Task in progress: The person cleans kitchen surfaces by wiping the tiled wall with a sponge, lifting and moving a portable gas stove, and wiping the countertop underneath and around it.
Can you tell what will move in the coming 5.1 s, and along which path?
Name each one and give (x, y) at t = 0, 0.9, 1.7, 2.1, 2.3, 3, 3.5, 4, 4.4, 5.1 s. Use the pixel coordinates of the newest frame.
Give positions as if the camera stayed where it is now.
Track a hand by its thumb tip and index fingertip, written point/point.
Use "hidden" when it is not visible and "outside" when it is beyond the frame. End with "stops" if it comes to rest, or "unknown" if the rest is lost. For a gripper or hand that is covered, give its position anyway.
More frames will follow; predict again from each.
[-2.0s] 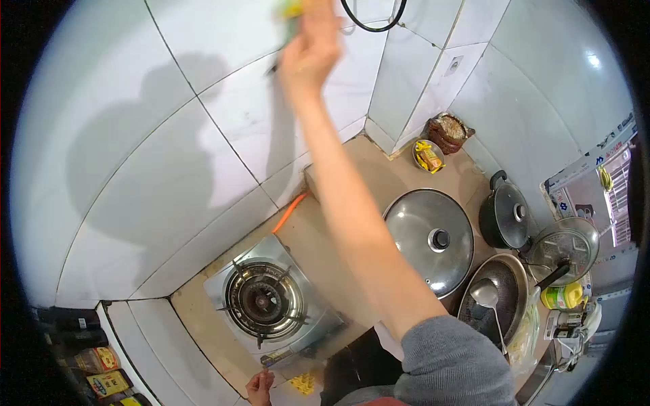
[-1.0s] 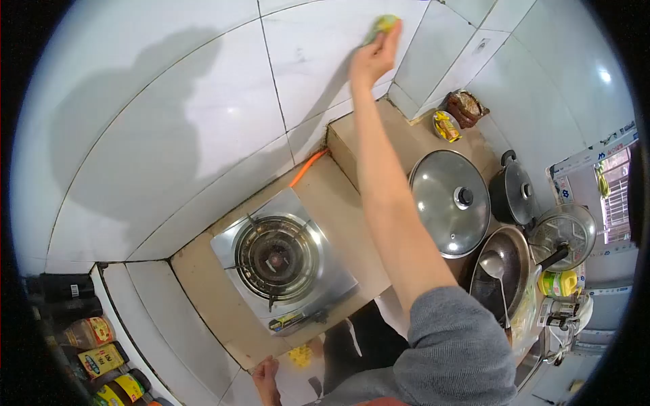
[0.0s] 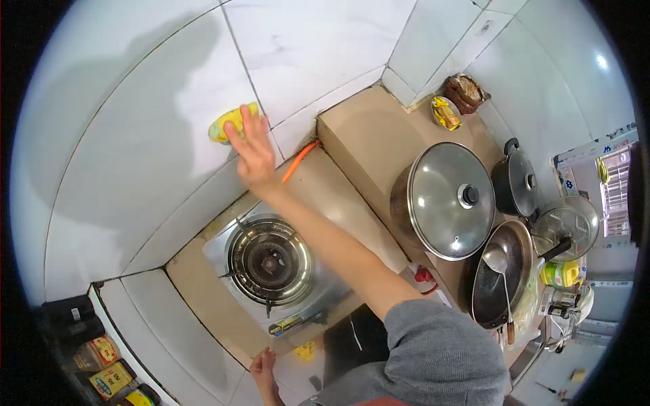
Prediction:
yellow-green sponge cloth: (232, 124) (357, 74) (270, 127) (149, 249) (196, 94) (286, 128) (150, 252) (162, 244) (169, 238) hidden
left hand: (265, 354)/(268, 351) (266, 361)/(271, 357) (272, 364)/(276, 359) (276, 366)/(280, 361) (279, 367)/(283, 362) (287, 376)/(291, 371) (290, 384)/(294, 378) unknown
right hand: (251, 139)/(240, 114) (353, 78)/(369, 71) (268, 133)/(277, 123) (169, 238)/(144, 245) (208, 69)/(171, 68) (299, 135)/(287, 139) (160, 251)/(156, 251) unknown

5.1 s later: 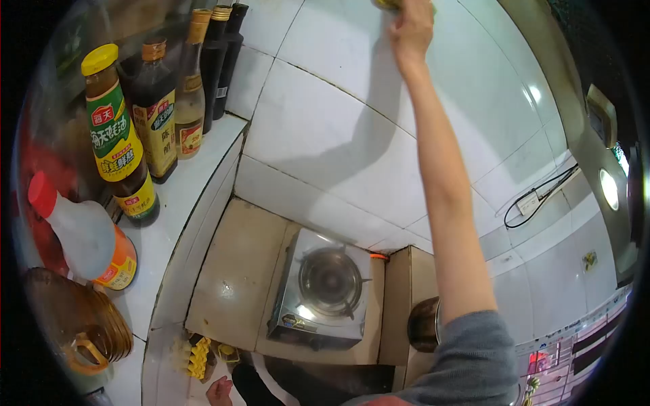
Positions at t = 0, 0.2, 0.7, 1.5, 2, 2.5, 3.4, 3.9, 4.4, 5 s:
yellow-green sponge cloth: (390, 4) (306, 106) (383, 125) (482, 17) outside outside (345, 212) (449, 249) (425, 255) (423, 262)
left hand: (225, 382)/(223, 377) (222, 378)/(219, 372) (217, 376)/(217, 370) (211, 368)/(215, 364) (206, 367)/(210, 367) (203, 376)/(205, 374) (224, 379)/(228, 378) (252, 365)/(252, 365) (252, 370)/(253, 371) (261, 364)/(261, 363)
right hand: (403, 16)/outside (317, 124)/(305, 110) (403, 137)/(398, 119) (475, 25)/(492, 19) outside outside (352, 219)/(345, 216) (450, 254)/(451, 250) (423, 261)/(427, 259) (420, 264)/(426, 260)

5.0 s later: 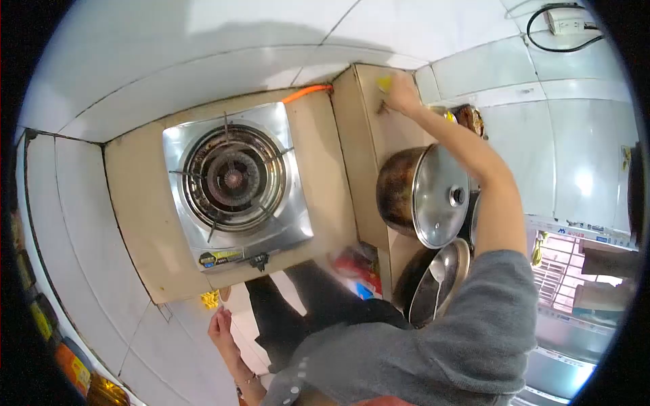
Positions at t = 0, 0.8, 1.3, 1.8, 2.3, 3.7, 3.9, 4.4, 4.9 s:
yellow-green sponge cloth: (386, 85) (365, 74) (349, 62) (323, 107) (319, 80) (295, 93) (327, 151) (319, 218) (312, 241)
left hand: (217, 313)/(221, 307) (214, 323)/(217, 316) (219, 318)/(223, 313) (212, 320)/(215, 314) (214, 314)/(218, 309) (213, 305)/(216, 300) (212, 308)/(214, 302) (224, 294)/(226, 285) (237, 266)/(241, 264)
right hand: (382, 89)/(391, 80) (360, 76)/(364, 72) (344, 72)/(357, 66) (325, 112)/(327, 104) (324, 83)/(326, 82) (302, 93)/(301, 89) (334, 154)/(334, 142) (323, 226)/(315, 213) (313, 252)/(318, 236)

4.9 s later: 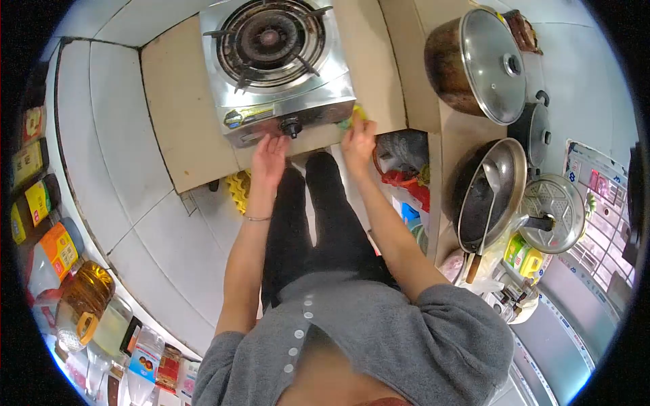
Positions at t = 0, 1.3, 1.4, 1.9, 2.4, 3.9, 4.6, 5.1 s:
yellow-green sponge cloth: (354, 117) (314, 103) (367, 82) (245, 103) hidden (302, 69) (357, 83) (360, 75)
stainless steel portable gas stove: (276, 59) (260, 51) (260, 50) (233, 41) (217, 40) (210, 34) (255, 43) (252, 39)
left hand: (266, 136)/(271, 134) (238, 119)/(248, 104) (237, 119)/(248, 104) (221, 115)/(241, 95) (216, 116)/(241, 94) (210, 111)/(227, 85) (209, 112)/(238, 93) (208, 112)/(234, 90)
right hand: (354, 129)/(361, 111) (320, 108)/(322, 91) (362, 90)/(369, 77) (260, 102)/(257, 86) (375, 74)/(379, 64) (309, 68)/(305, 61) (361, 65)/(365, 60) (372, 67)/(369, 55)

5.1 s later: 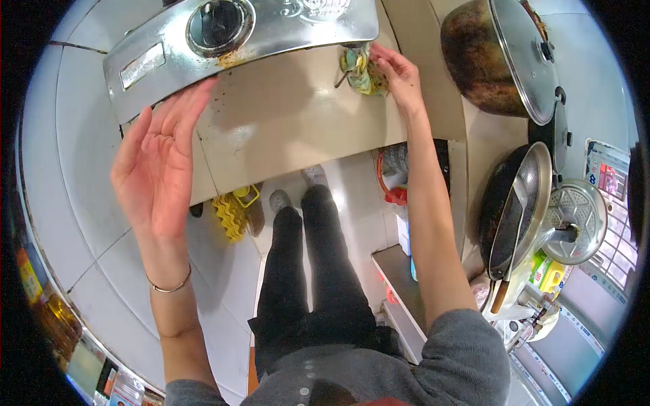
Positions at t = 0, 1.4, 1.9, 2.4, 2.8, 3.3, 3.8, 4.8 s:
yellow-green sponge cloth: (363, 70) (377, 31) (230, 80) (265, 84) (315, 97) (338, 86) (361, 77) (327, 87)
stainless steel portable gas stove: (223, 22) outside (217, 5) (180, 24) (141, 75) (128, 103) (118, 106) (172, 55)
left hand: (141, 111)/(186, 81) (132, 99)/(179, 71) unknown
right hand: (377, 60)/(372, 46) (379, 36)/(386, 25) (246, 77)/(242, 63) (272, 91)/(269, 76) (325, 98)/(324, 79) (183, 168)/(178, 151) (352, 89)/(353, 72) (337, 100)/(337, 85)

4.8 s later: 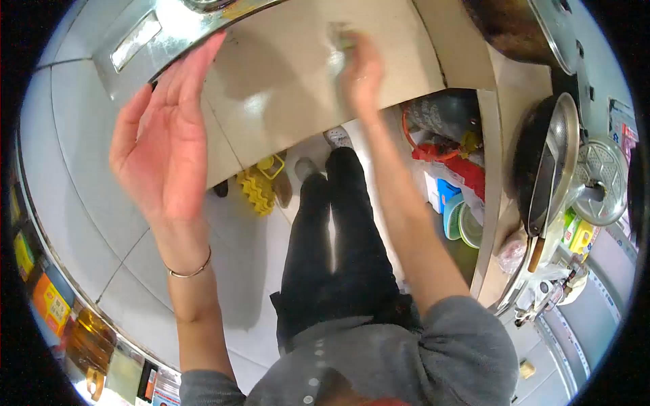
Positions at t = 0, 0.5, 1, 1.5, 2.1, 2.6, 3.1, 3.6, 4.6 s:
yellow-green sponge cloth: (342, 43) (335, 64) (410, 18) (304, 26) outside (189, 56) hidden hidden hidden
stainless steel portable gas stove: (168, 22) outside outside outside outside outside (163, 13) (172, 6) (172, 29)
left hand: (137, 96)/(197, 45) (143, 92)/(193, 46) (134, 89)/(191, 45) (133, 83)/(185, 51) (119, 101)/(170, 69) (128, 82)/(164, 38) (120, 101)/(163, 31) (127, 84)/(166, 40) (114, 87)/(189, 39)
right hand: (355, 54)/(353, 39) (347, 70)/(352, 56) (409, 36)/(417, 15) (316, 42)/(317, 15) outside (197, 64)/(184, 49) outside outside (283, 16)/(285, 4)

